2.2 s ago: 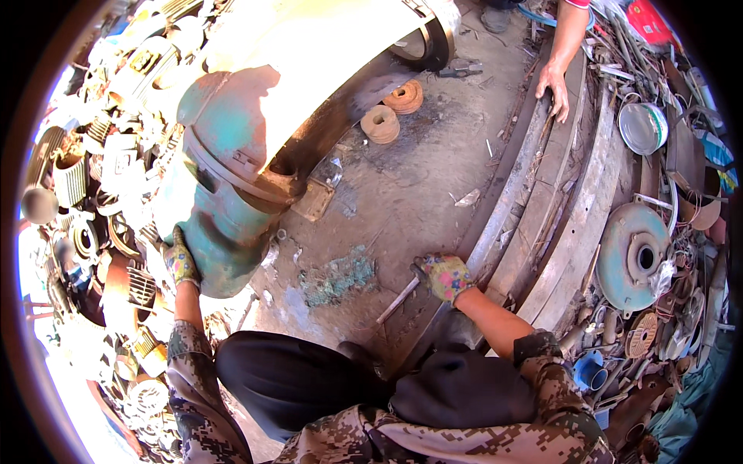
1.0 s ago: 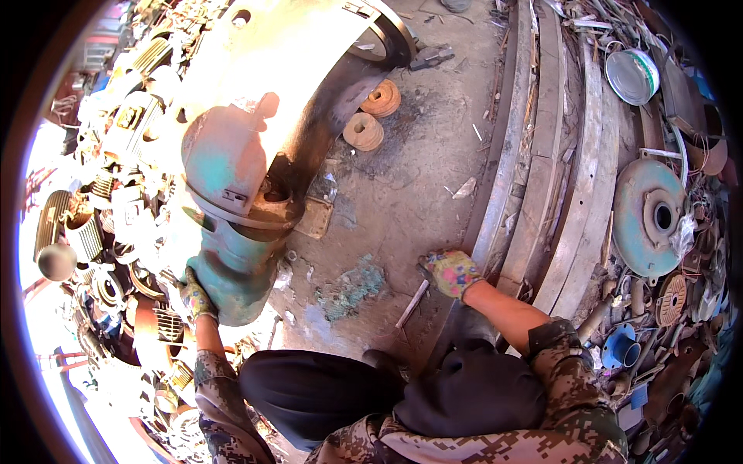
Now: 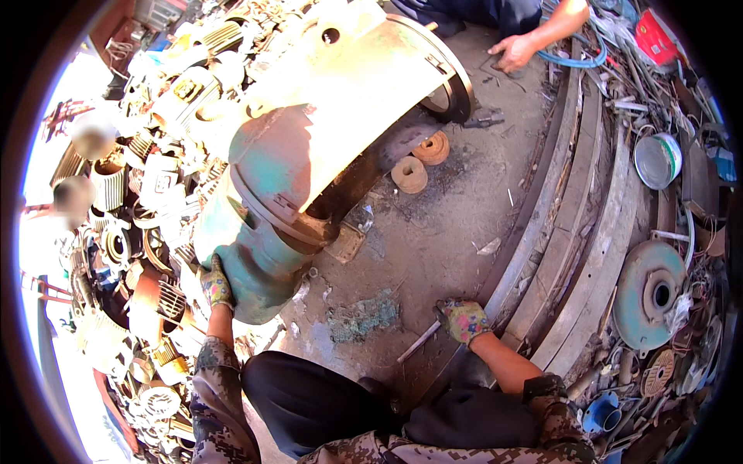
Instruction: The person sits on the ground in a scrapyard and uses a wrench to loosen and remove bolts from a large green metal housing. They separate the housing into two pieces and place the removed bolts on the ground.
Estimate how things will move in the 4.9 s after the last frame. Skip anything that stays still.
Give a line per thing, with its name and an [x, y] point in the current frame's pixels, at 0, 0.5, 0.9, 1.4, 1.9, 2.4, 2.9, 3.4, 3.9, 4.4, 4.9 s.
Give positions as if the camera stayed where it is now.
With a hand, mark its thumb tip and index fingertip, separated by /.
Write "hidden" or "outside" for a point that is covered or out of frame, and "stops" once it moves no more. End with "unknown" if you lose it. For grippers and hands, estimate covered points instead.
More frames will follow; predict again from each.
thick brown metal cylinder with center hole: [409, 174] [409, 174] [409, 174] [409, 174] [409, 174] [409, 174] [409, 174] [405, 203] [417, 216] [417, 216] [412, 304]
orange rusty metal disc: [431, 146] [431, 146] [431, 146] [431, 146] [431, 146] [431, 146] [431, 146] [431, 146] [434, 147] [449, 218] [451, 221]
left hand: [215, 253]/[205, 263] [218, 256]/[205, 267] [218, 256]/[206, 266] [217, 250]/[203, 261] [208, 255]/[205, 263] [216, 259]/[203, 261] [210, 266]/[214, 274] stops
right hand: [442, 315]/[440, 310] [443, 314]/[442, 307] [441, 312]/[443, 307] [442, 312]/[441, 306] [440, 313]/[438, 309] [437, 312]/[438, 307] [421, 232]/[435, 202] [415, 218]/[426, 207] [441, 147]/[455, 147] [436, 237]/[443, 208] [382, 278]/[388, 254]

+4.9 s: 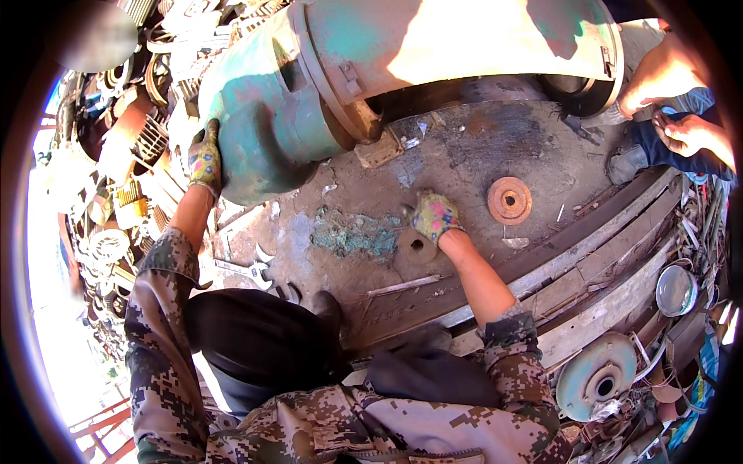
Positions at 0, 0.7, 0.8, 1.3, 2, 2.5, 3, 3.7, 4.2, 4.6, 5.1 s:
large green metal housing: [389, 58] [389, 58] [392, 48] [397, 60] [400, 54] [395, 58] [393, 93] [401, 93] [388, 95] [403, 113] [369, 108]
thick brown metal cylinder with center hole: [417, 245] [411, 270] stops
small wooden block: [380, 148] [380, 148] [380, 148] [380, 148] [380, 148] [380, 148] [380, 148] [380, 148] [380, 148] [340, 185] [304, 221]
left hand: [215, 116]/[216, 126] [216, 117]/[218, 127] [222, 114]/[218, 123] [230, 110]/[228, 100] [220, 102]/[234, 95] [224, 125]/[245, 116] [206, 127]/[227, 122] [206, 182]/[206, 165] [200, 172]/[222, 157] [222, 215]/[235, 197] [210, 168]/[214, 158]
right hand: [404, 204]/[421, 181] [408, 210]/[418, 200] [423, 209]/[430, 199] [368, 190]/[355, 205] [305, 164]/[284, 156] [305, 174]/[285, 174] [346, 173]/[376, 164] [322, 164]/[354, 135] [337, 142]/[351, 124] [400, 162]/[398, 162] [326, 235]/[334, 218]

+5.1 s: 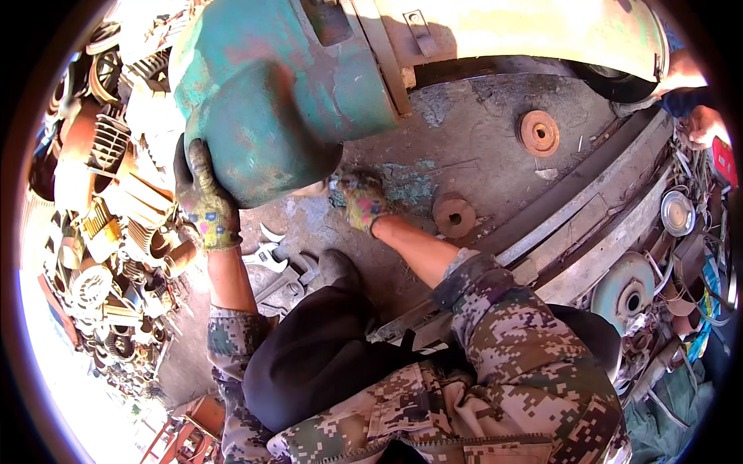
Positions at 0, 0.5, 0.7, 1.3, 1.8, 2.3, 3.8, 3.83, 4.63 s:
large green metal housing: [401, 41] [423, 34] [424, 42] [440, 39] [478, 51] [529, 46] outside stops
small wooden block: [309, 189] [292, 209] stops
left hand: [195, 143]/[193, 133] [199, 154]/[206, 135] [213, 161]/[222, 151] [210, 182]/[227, 160] [297, 224]/[272, 189] [181, 180]/[182, 149] outside outside outside
right hand: [340, 199]/[344, 177] [390, 110]/[399, 76] [387, 136]/[394, 85] [367, 130]/[379, 77] [437, 119]/[444, 87] [487, 99]/[504, 67] [434, 212]/[426, 194] [432, 213]/[425, 196] [400, 252]/[393, 238]

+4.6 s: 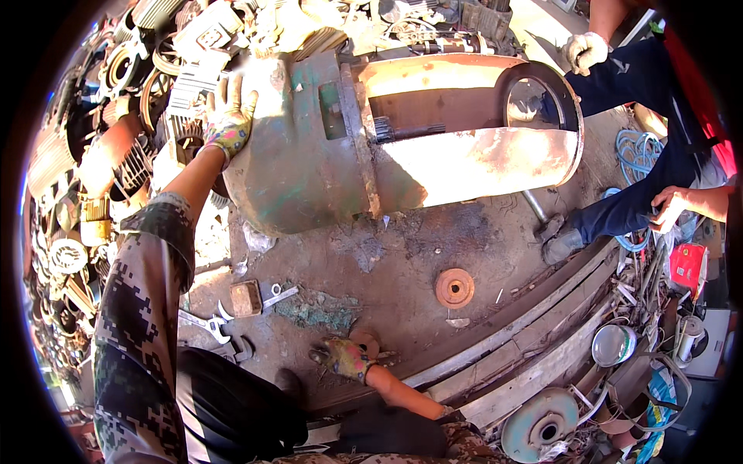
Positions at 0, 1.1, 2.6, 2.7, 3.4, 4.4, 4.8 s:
left hand: [256, 96]/[237, 76] [285, 118]/[280, 103] [264, 88]/[247, 68] [262, 92]/[245, 71] [269, 87]/[250, 65] [265, 87]/[248, 68] [272, 86]/[254, 66]
right hand: [314, 358]/[314, 347] [372, 307]/[390, 277] [383, 378]/[390, 346] [376, 373]/[384, 341] [362, 367]/[368, 328] [363, 368]/[368, 333] [366, 372]/[372, 336]

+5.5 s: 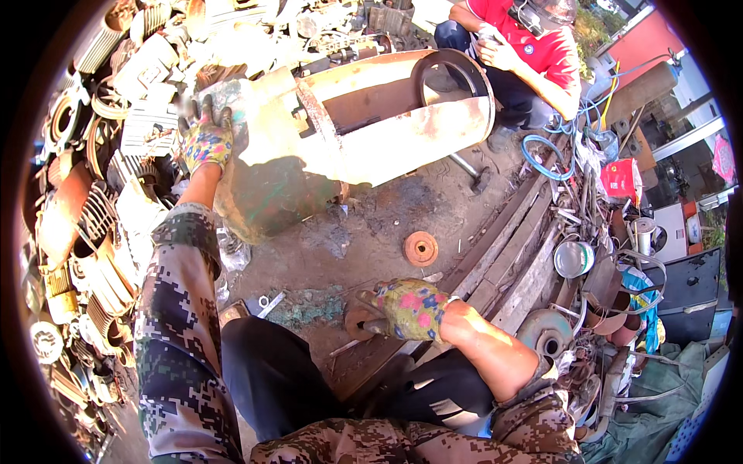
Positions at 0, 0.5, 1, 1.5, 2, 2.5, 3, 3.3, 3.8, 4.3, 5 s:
right hand: [405, 333]/[396, 303] [371, 329]/[362, 300] [369, 324]/[362, 298] [362, 323]/[359, 314] [363, 319]/[360, 310] [379, 310]/[371, 313] [366, 326]/[363, 310] [372, 327]/[362, 306] [365, 336]/[352, 318] [322, 336]/[324, 320] [325, 373]/[332, 364]

